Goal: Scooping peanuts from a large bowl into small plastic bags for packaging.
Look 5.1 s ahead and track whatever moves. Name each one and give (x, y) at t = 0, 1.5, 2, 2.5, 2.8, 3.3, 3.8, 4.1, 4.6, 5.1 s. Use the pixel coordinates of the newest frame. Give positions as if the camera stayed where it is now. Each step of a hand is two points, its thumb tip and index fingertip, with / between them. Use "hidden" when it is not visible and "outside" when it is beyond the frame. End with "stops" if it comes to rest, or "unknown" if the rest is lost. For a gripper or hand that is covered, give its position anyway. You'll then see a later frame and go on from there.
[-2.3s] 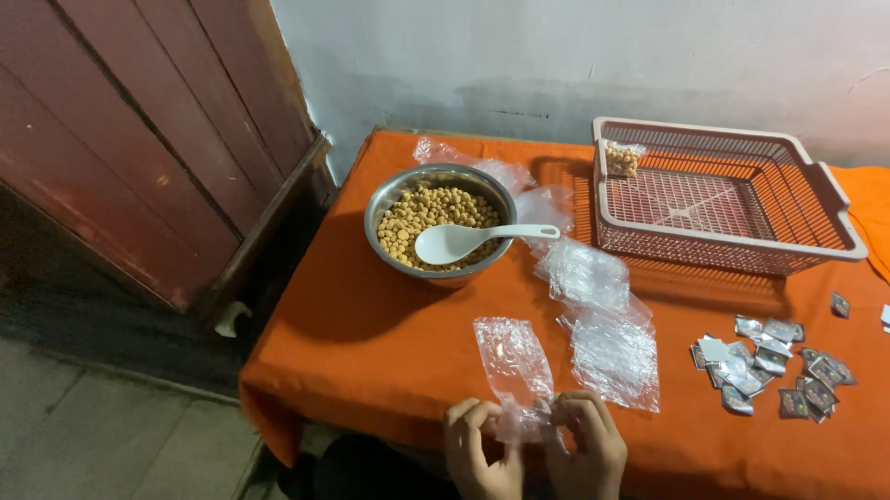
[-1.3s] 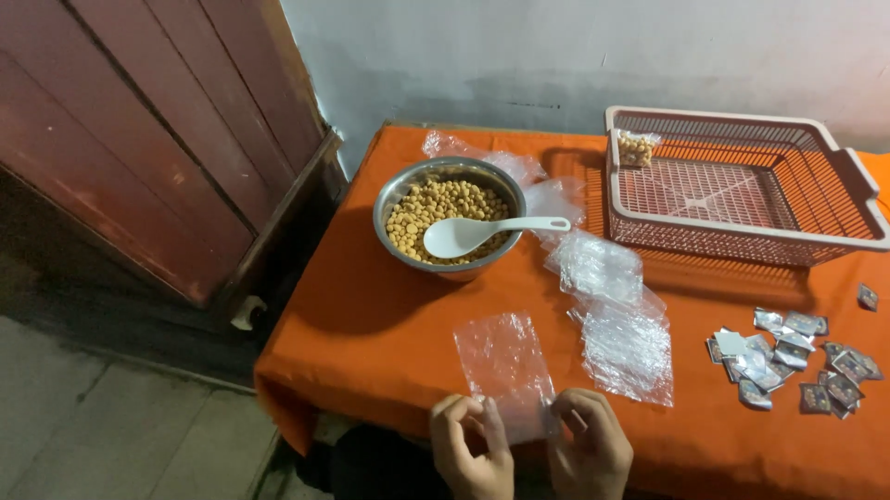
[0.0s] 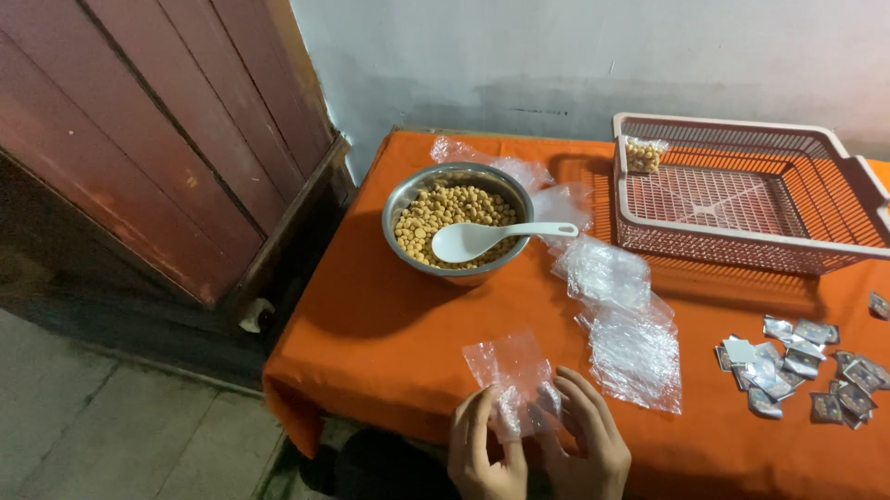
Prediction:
small clear plastic bag: (513, 385) (553, 410) (540, 416) (516, 393) (501, 407) (472, 377) (471, 324) (477, 320) (480, 342) (487, 324)
white plastic spoon: (487, 237) (487, 237) (487, 237) (487, 237) (482, 234) (471, 230) (502, 241) (499, 250) (464, 240) (507, 243)
left hand: (492, 408)/(494, 389) (571, 422)/(563, 360) (555, 424)/(563, 367) (539, 416)/(537, 377) (525, 423)/(518, 371) (490, 389)/(484, 339) (492, 318)/(493, 279) (496, 319)/(503, 280) (497, 339)/(505, 302) (501, 322)/(511, 289)
right hand: (541, 406)/(556, 382) (565, 396)/(575, 368) (559, 424)/(536, 420) (529, 312)/(517, 306) (497, 232)/(503, 230) (493, 224)/(492, 244) (523, 233)/(519, 232) (520, 245)/(513, 233) (483, 228)/(482, 244) (526, 234)/(518, 232)

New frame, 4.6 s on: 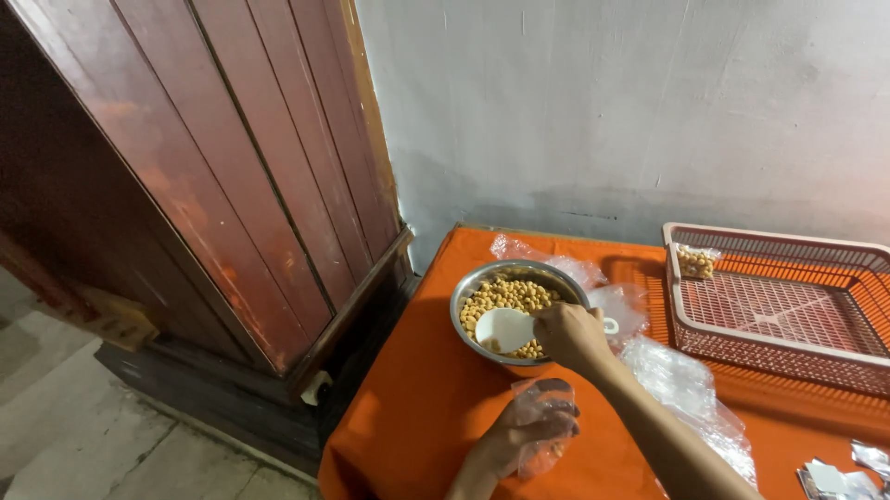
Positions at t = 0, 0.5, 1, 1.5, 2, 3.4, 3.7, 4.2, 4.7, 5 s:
small clear plastic bag: (544, 426) (550, 409) (550, 413) (551, 413) (562, 406) (562, 378) stops
white plastic spoon: (526, 328) (567, 334) (563, 319) (531, 328) (542, 327) (596, 325) (583, 307) (554, 321) (564, 319) (591, 328)
left hand: (561, 424)/(567, 389) (565, 408)/(572, 377) (570, 409)/(574, 377) (562, 409)/(575, 379) (570, 403)/(597, 389) (564, 378)/(595, 364) stops
right hand: (545, 318)/(543, 333) (587, 326)/(578, 325) (575, 316)/(572, 309) (545, 320)/(534, 315) (559, 317)/(549, 316) (610, 320)/(603, 312) (591, 304)/(590, 297) (560, 312)/(552, 306) (574, 308)/(565, 304) (600, 325)/(597, 316)

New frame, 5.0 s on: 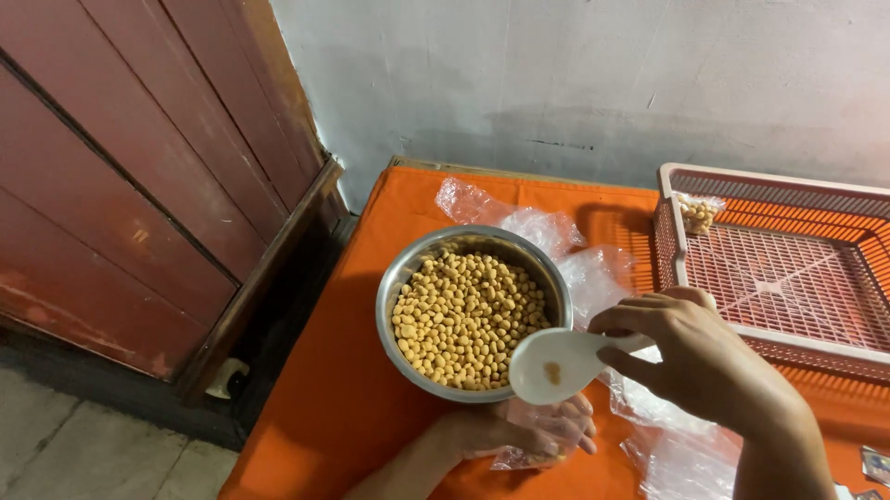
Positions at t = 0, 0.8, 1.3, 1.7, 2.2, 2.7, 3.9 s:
white plastic spoon: (583, 356) (530, 332) (548, 319) (560, 326) (568, 343) (535, 340) (512, 344)
right hand: (598, 357)/(591, 336) (545, 325)/(528, 312) (560, 314)/(546, 298) (578, 319)/(562, 301) (579, 339)/(574, 325) (543, 329)/(526, 316) (525, 335)/(507, 322)

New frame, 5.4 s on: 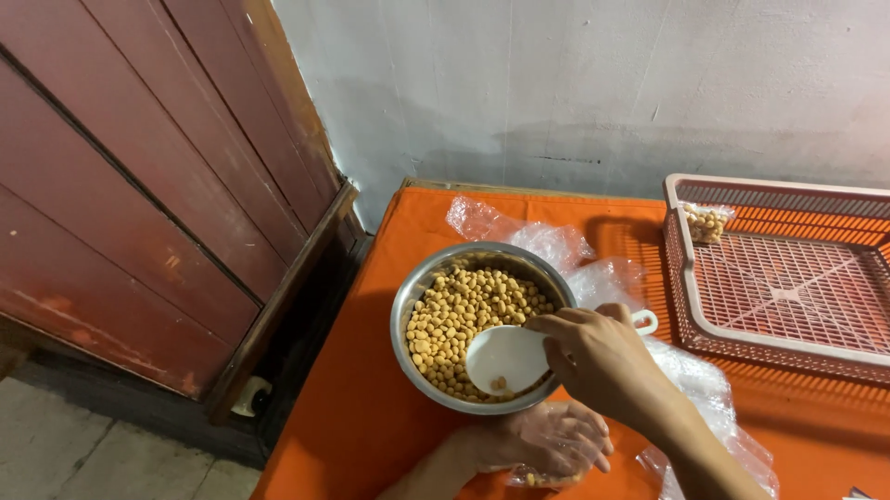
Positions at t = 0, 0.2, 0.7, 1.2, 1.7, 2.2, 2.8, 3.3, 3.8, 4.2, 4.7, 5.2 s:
white plastic spoon: (535, 351) (545, 347) (529, 355) (523, 354) (530, 352) (510, 357) (559, 358) (581, 366) (532, 356) (546, 346) (555, 334) (541, 344)
right hand: (551, 341)/(524, 326) (562, 336)/(539, 318) (542, 344)/(517, 332) (531, 344)/(509, 331) (543, 340)/(516, 325) (518, 347)/(502, 328) (570, 345)/(549, 327) (583, 356)/(577, 345) (539, 341)/(518, 332) (553, 333)/(534, 321) (559, 320)/(546, 310) (542, 329)/(529, 321)

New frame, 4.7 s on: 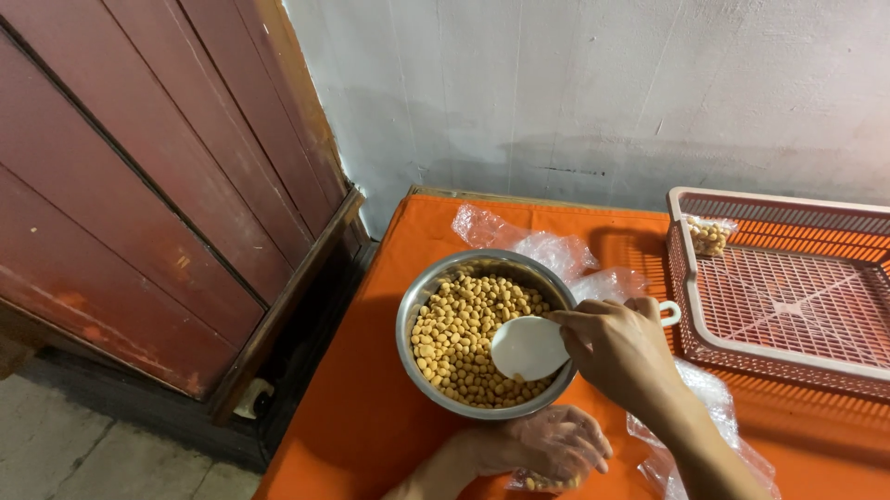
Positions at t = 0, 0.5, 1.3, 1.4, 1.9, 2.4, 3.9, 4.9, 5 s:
white plastic spoon: (558, 340) (543, 350) (571, 344) (544, 339) (542, 358) (532, 365) (519, 362) (543, 373) (562, 373)
left hand: (568, 461)/(595, 443) (568, 467)/(594, 447) (567, 471)/(595, 440) (561, 443)/(595, 440) (566, 472)/(594, 443) (567, 473)/(604, 444) (560, 424)/(600, 436) (562, 475)/(592, 449) (559, 471)/(595, 447)
right hand: (562, 327)/(549, 317) (545, 335)/(532, 327) (580, 341)/(565, 323) (555, 335)/(533, 314) (554, 350)/(536, 330) (546, 356)/(523, 342) (525, 350)/(515, 335) (554, 362)/(537, 343) (571, 367)/(552, 344)

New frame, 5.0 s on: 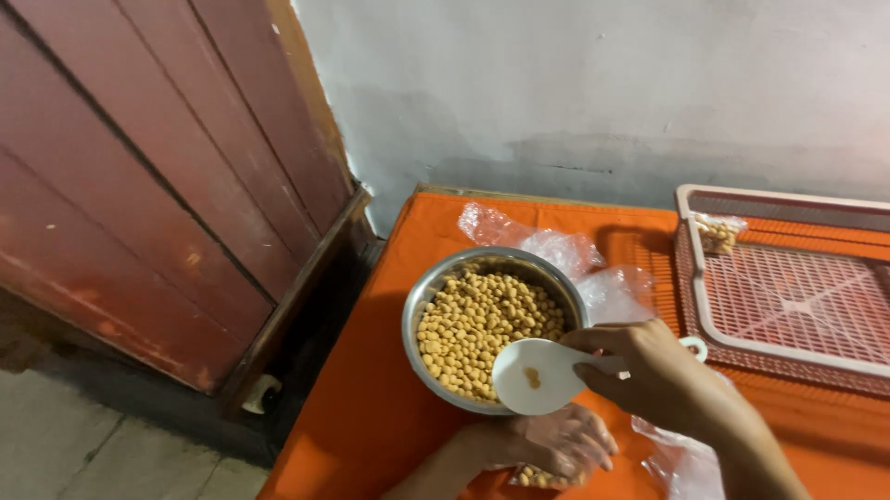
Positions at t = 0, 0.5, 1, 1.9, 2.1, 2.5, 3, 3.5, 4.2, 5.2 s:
white plastic spoon: (570, 369) (545, 346) (550, 359) (596, 385) (574, 348) (535, 358) (530, 360) (595, 377) (531, 365) (538, 353)
right hand: (579, 364)/(561, 340) (556, 335)/(535, 325) (566, 345)/(541, 333) (601, 369)/(590, 367) (584, 342)/(569, 329) (550, 349)/(525, 332) (543, 351)/(525, 336) (609, 372)/(590, 357) (547, 359)/(520, 342) (549, 343)/(532, 331)

